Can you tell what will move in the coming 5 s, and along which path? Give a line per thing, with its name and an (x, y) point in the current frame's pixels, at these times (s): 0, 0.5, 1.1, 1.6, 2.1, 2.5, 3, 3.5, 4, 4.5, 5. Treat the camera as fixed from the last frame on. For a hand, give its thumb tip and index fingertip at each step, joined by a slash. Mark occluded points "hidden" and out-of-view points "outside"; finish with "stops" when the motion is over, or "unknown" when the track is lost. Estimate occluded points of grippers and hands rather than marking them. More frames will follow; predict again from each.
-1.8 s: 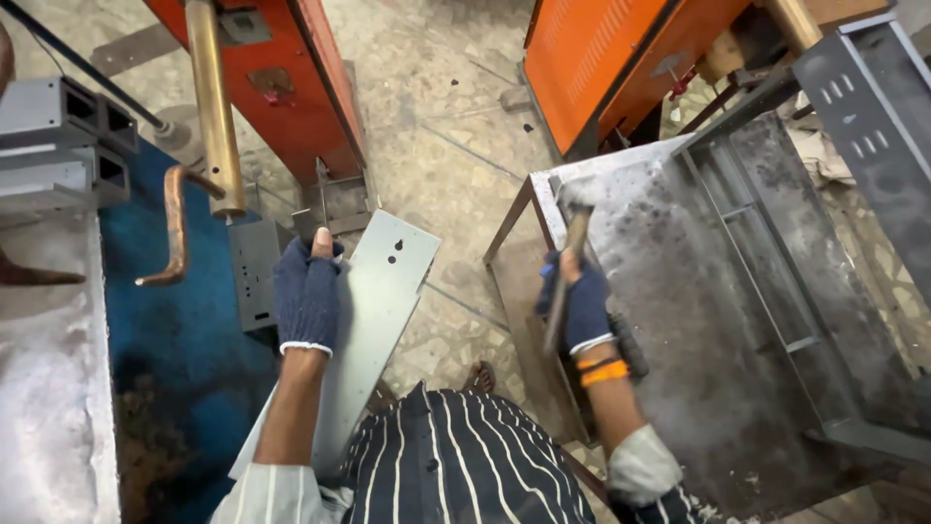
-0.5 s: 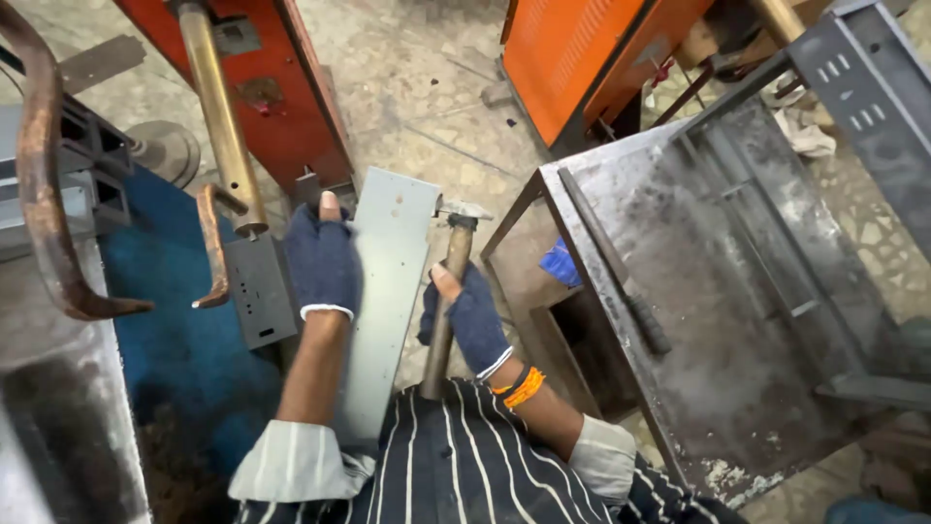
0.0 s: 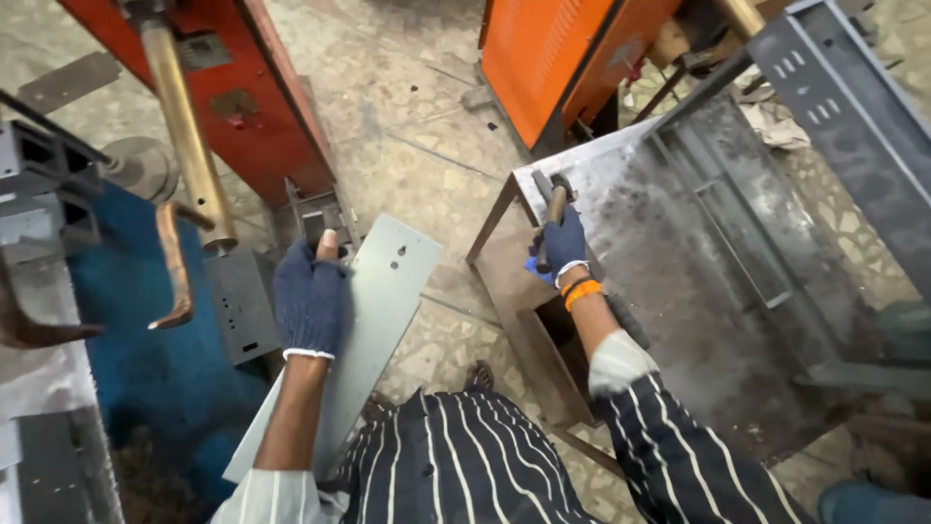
hammer with wooden handle: (551, 226) (564, 220) stops
grey sheet-metal frame: (356, 338) (366, 340) (464, 310) (571, 306) (762, 310) (767, 248) (788, 216) (757, 233) (789, 222) (811, 226) (844, 210)
grey sheet-metal frame: (829, 189) (829, 189) (829, 189) (829, 189) (829, 189) (829, 189) (829, 189) (884, 169) (906, 162) (918, 170) (929, 150)
small flat metal strip: (313, 229) (384, 225) (357, 124) (381, 150) (488, 235) (538, 249) (551, 223) (541, 240) (527, 246) (520, 247) (491, 227)
left hand: (331, 233)/(331, 265) (397, 237)/(393, 260) (374, 138)/(380, 156) (401, 153)/(410, 149) (503, 240)/(499, 243) (550, 253)/(544, 261) (563, 231)/(560, 245) (551, 245)/(549, 257) (539, 250)/(536, 262) (531, 253)/(528, 264) (504, 229)/(505, 246)
right hand: (544, 224)/(547, 207) (492, 307)/(478, 269) (470, 336)/(505, 339) (570, 331)/(624, 376) (722, 222)/(782, 245) (726, 168)/(772, 176) (663, 199)/(670, 170) (644, 251)/(700, 204) (662, 238)/(705, 197) (671, 242)/(715, 198) (570, 207)/(585, 179)

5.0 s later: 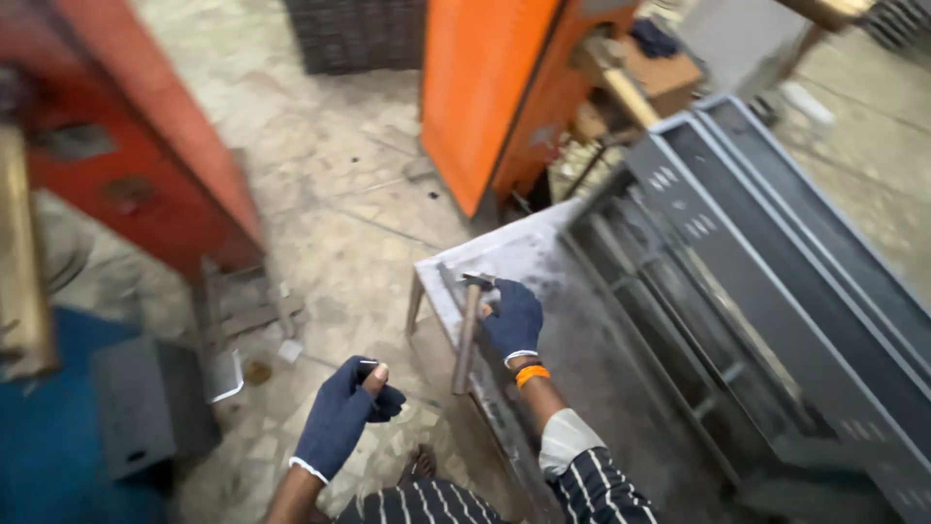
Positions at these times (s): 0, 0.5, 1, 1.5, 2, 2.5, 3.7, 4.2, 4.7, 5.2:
small flat metal strip: (368, 362) (189, 506) hidden hidden hidden hidden outside outside outside outside
left hand: (380, 367)/(388, 380) (210, 495)/(225, 506) outside outside outside outside outside outside outside outside
right hand: (484, 310)/(497, 281) (464, 306)/(460, 278) (185, 438)/(184, 426) outside outside outside outside outside outside/(70, 493) outside

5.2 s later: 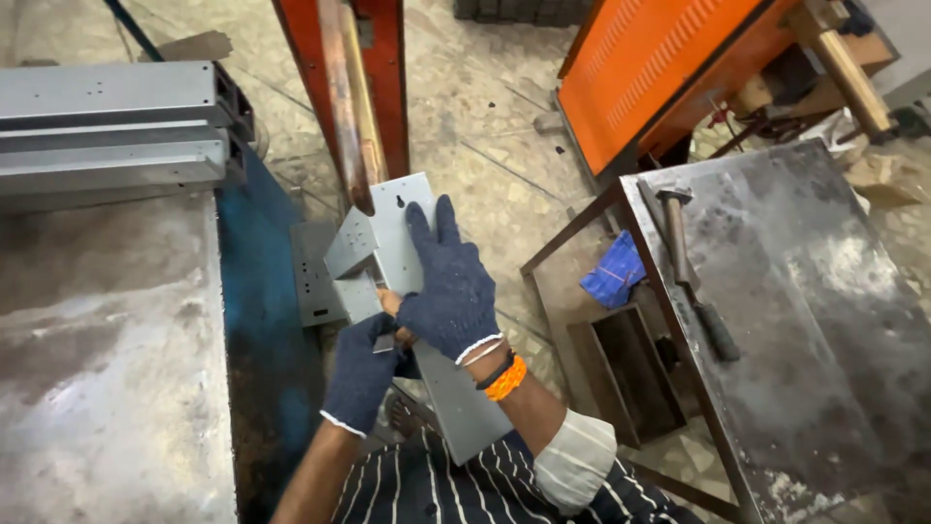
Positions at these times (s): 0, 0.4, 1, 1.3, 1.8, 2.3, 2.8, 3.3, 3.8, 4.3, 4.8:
small flat metal strip: (386, 342) (334, 290) (335, 223) (337, 219) (341, 211) (349, 214) (351, 214) (350, 211) (334, 210) (324, 214) (322, 212)
left hand: (402, 331)/(409, 337) (343, 306)/(344, 258) (340, 225)/(334, 208) (341, 209)/(339, 194) (349, 221)/(349, 194) (367, 230)/(351, 197) (367, 231)/(352, 200) (357, 227)/(343, 168) (352, 203)/(361, 202) (344, 208)/(353, 192) (343, 211)/(353, 190)
right hand: (386, 300)/(417, 205) (388, 300)/(417, 202) (378, 304)/(406, 202) (377, 303)/(405, 201) (385, 302)/(398, 204) (386, 308)/(396, 206) (387, 309)/(397, 206) (390, 307)/(395, 207) (434, 228)/(465, 160) (678, 226)/(625, 78) (566, 131)/(552, 47)

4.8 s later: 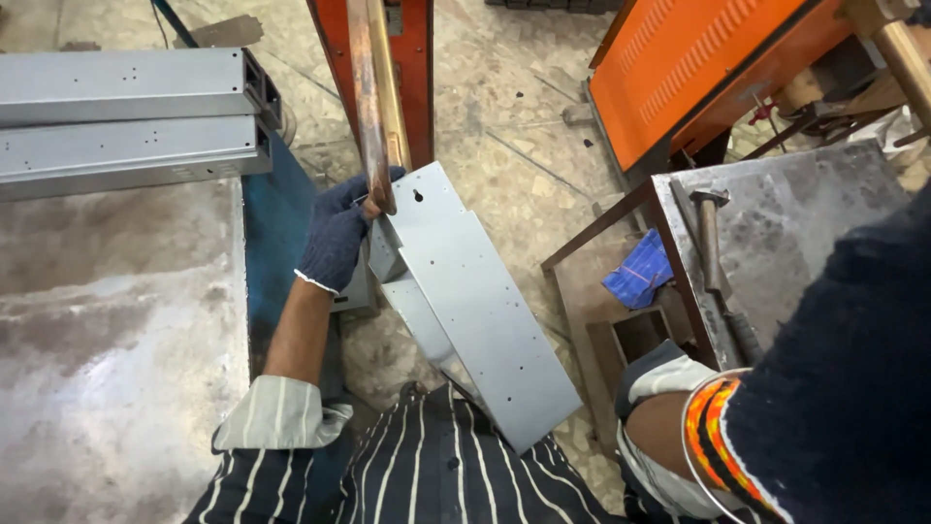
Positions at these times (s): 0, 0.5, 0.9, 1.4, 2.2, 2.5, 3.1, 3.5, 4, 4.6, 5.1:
grey sheet-metal frame: (468, 303) (477, 301) (469, 311) (460, 317) (470, 314) (473, 315) (470, 322) (474, 332) (480, 331) stops
left hand: (382, 200)/(391, 178) (391, 205)/(399, 180) (394, 203)/(402, 180) (390, 195)/(396, 181) (391, 203)/(392, 185) (393, 202)/(391, 187) (432, 260)/(394, 194) (423, 235)/(388, 199) (424, 239)/(392, 209) (416, 237)/(388, 205) (414, 244)/(389, 206)
right hand: (637, 127)/(625, 35) (637, 173)/(642, 72) (414, 276)/(461, 187) (420, 286)/(450, 185) (425, 293)/(425, 202) (426, 297)/(426, 203) (423, 294)/(430, 203) (424, 300)/(432, 208) stops

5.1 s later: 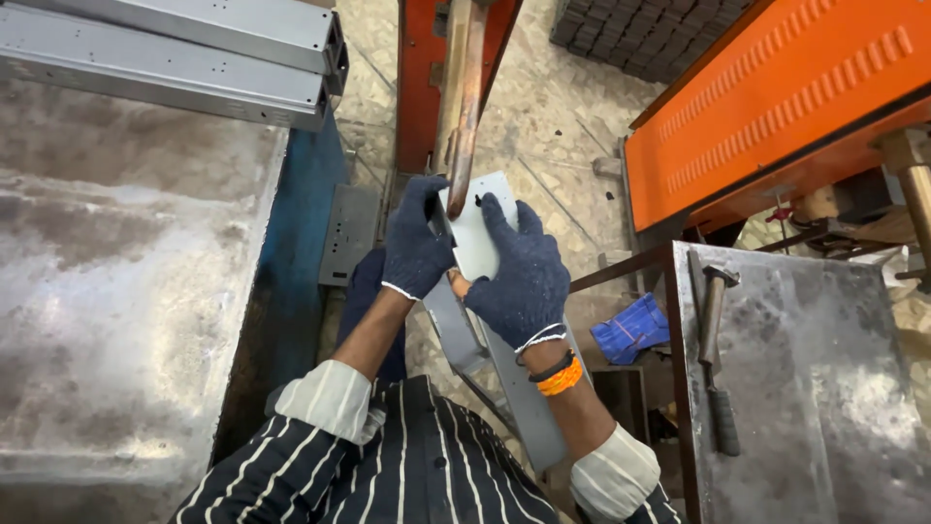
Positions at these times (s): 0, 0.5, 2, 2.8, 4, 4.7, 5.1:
grey sheet-metal frame: (502, 320) (494, 327) (498, 327) (492, 311) (538, 282) (517, 324) (500, 331)
left hand: (452, 228)/(440, 187) (470, 232)/(442, 190) (470, 236)/(445, 195) (467, 212)/(437, 174) (473, 239)/(437, 206) (487, 249)/(452, 196) (478, 251)/(462, 199)
right hand: (454, 277)/(487, 200) (451, 280)/(487, 202) (455, 288)/(486, 210) (451, 264)/(481, 185) (491, 279)/(476, 198) (480, 292)/(492, 204) (474, 285)/(515, 206)

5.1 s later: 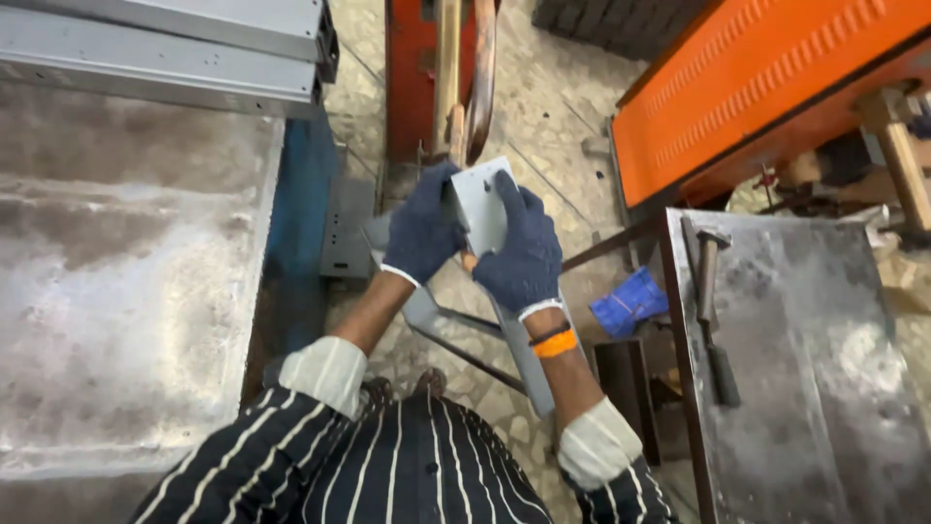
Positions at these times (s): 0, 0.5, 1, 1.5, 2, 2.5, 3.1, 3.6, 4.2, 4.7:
grey sheet-metal frame: (495, 298) (524, 332) (539, 347) (493, 292) (415, 292) (413, 297) (490, 310) (445, 317) (382, 387) (352, 327)
small flat metal strip: hidden (435, 282) (426, 259) (399, 211) (482, 226) (508, 254) (352, 214) (335, 222) (390, 264) (343, 218)
left hand: (468, 223)/(450, 172) (465, 289)/(455, 219) (415, 265)/(416, 275) (377, 222)/(381, 241) (463, 246)/(460, 247) (485, 269)/(484, 258) (338, 243)/(333, 233) (310, 236)/(311, 260) (373, 274)/(376, 309) (320, 232)/(330, 261)
right hand: (467, 255)/(502, 174) (480, 302)/(533, 224) (488, 316)/(531, 233) (596, 334)/(672, 209) (519, 299)/(535, 256) (475, 301)/(476, 288) (513, 321)/(529, 306) (542, 325)/(554, 318) (502, 335)/(492, 313) (429, 289)/(451, 223)

